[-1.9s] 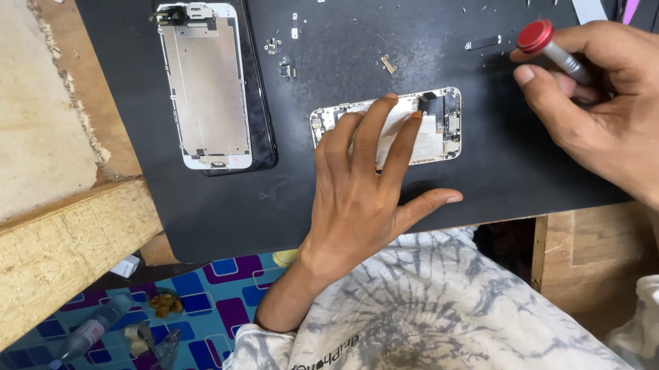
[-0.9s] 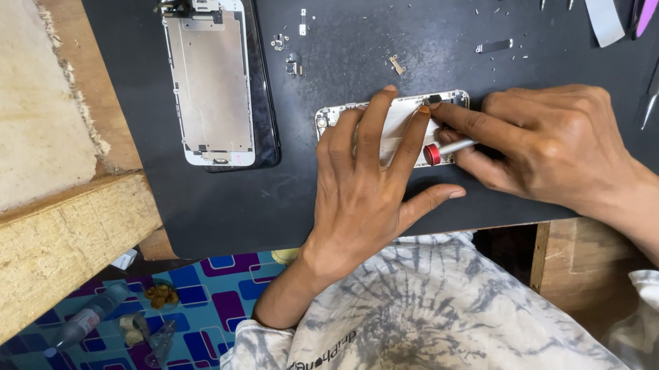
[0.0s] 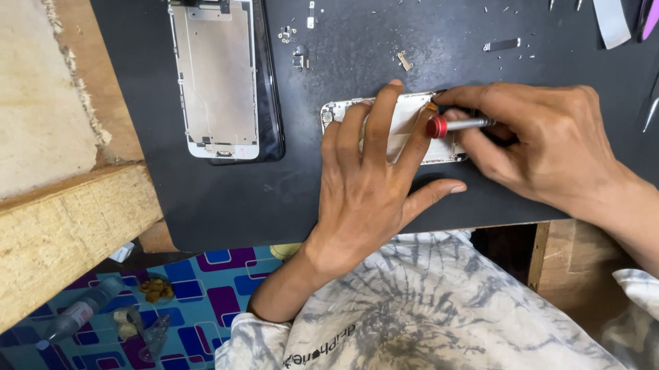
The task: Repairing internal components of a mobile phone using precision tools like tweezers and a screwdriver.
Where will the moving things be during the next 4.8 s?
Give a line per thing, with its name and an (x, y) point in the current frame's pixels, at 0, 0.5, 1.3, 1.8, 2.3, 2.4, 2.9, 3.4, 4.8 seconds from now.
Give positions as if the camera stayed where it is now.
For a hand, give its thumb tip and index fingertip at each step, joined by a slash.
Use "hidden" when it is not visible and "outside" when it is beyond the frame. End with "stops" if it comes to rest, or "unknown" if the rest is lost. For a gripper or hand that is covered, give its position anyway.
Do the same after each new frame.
red-capped precision screwdriver: (465, 123) (477, 93) (477, 79) (479, 62) (480, 69) (496, 75) (480, 158) (488, 154) outside
open silver phone housing: (396, 129) (398, 134) (397, 132) (398, 132) (396, 129) (396, 128) (398, 127) (397, 125) (431, 138)
left hand: (466, 178)/(427, 107) (468, 182)/(430, 108) (466, 181)/(429, 107) (469, 182)/(432, 104) (469, 183)/(433, 101) (470, 183)/(435, 100) (471, 184)/(436, 99) (470, 181)/(436, 97) (415, 165)/(388, 101)
right hand: (465, 127)/(448, 99) (461, 101)/(467, 79) (464, 87)/(473, 81) (460, 85)/(480, 82) (463, 89)/(473, 78) (472, 88)/(479, 70) (487, 140)/(469, 105) (493, 140)/(476, 98) outside

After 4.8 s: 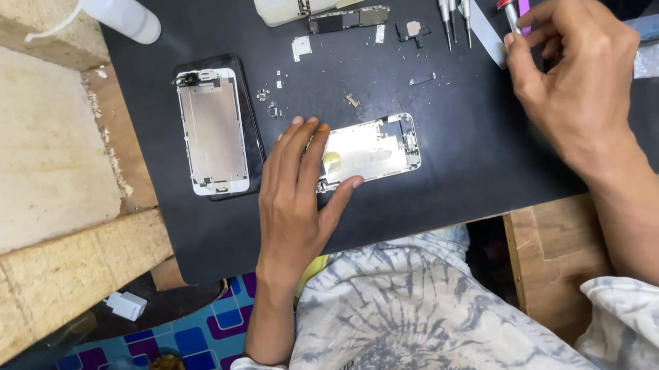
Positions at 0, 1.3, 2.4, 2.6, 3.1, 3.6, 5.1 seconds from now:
red-capped precision screwdriver: (512, 17) hidden (478, 92) stops
open silver phone housing: (364, 153) (362, 154) (341, 152) (342, 151) stops
small dark rectangular phone component: (422, 79) (425, 84) (401, 139) (400, 147) (404, 151) (400, 159) (398, 157)
left hand: (361, 177)/(326, 131) (370, 186)/(326, 132) (384, 166)/(372, 142) (382, 163)/(377, 151) (368, 167)/(366, 154) (380, 174)/(379, 163) (383, 175)/(383, 165)
right hand: (519, 39)/(526, 25) (447, 84)/(442, 74) (409, 138)/(410, 125) (404, 142)/(404, 130) (405, 143)/(402, 135) stops

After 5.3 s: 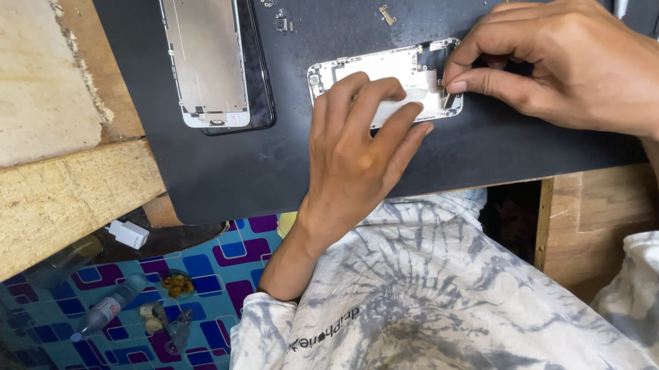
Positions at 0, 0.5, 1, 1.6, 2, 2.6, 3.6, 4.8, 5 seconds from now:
left hand: (427, 123)/(418, 107) (425, 122)/(412, 102) (424, 121)/(411, 103) (424, 121)/(411, 104) (424, 122)/(410, 104) (424, 122)/(411, 105) (424, 125)/(422, 108) (427, 123)/(436, 105) (427, 124)/(437, 103)
right hand: (466, 83)/(460, 74) (462, 90)/(455, 81) (460, 91)/(451, 82) (458, 94)/(452, 84) (456, 90)/(453, 80) (470, 86)/(465, 72) (463, 84)/(467, 74) (460, 92)/(458, 72) (471, 96)/(464, 81)

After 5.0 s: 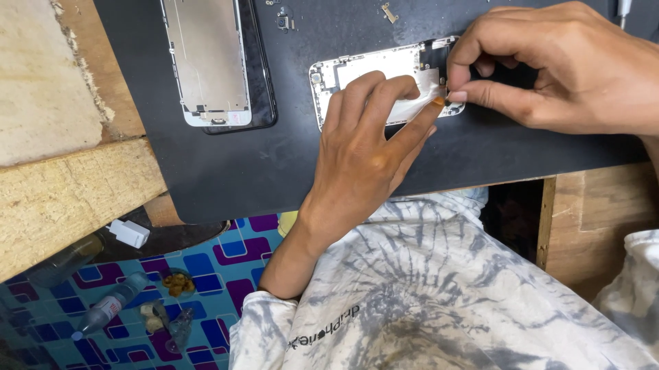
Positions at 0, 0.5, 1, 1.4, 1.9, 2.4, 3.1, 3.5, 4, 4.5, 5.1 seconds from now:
right hand: (473, 95)/(466, 79) (470, 97)/(470, 76) (471, 94)/(469, 78) (471, 89)/(469, 80) (464, 92)/(466, 76) (458, 92)/(467, 75) (454, 93)/(464, 73) (456, 93)/(464, 73) (457, 90)/(460, 73) (468, 91)/(464, 74) (480, 88)/(473, 70)

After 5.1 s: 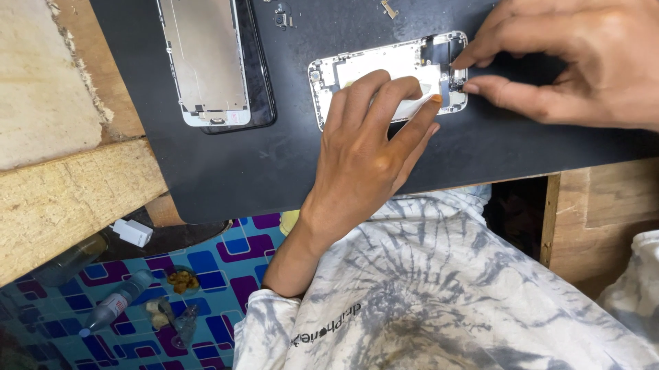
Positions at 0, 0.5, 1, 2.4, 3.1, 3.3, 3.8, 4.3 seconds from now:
right hand: (484, 85)/(477, 66) (477, 95)/(473, 67) (470, 99)/(463, 69) (469, 101)/(461, 69) (479, 92)/(476, 71) (478, 96)/(472, 82) (463, 101)/(457, 76) (463, 102)/(457, 76)

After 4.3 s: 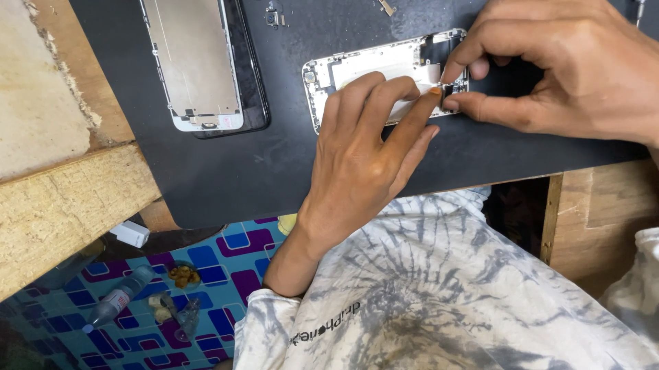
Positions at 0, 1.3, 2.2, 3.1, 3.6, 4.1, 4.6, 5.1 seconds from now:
left hand: (434, 124)/(435, 91) (431, 123)/(434, 102) (431, 122)/(435, 103) (430, 122)/(435, 107) (431, 120)/(435, 101) stops
right hand: (467, 102)/(461, 75) (462, 83)/(455, 78) (460, 84)/(458, 77) (463, 88)/(459, 76) (469, 88)/(459, 78) (471, 90)/(461, 84) (483, 90)/(474, 73) (472, 97)/(467, 82)

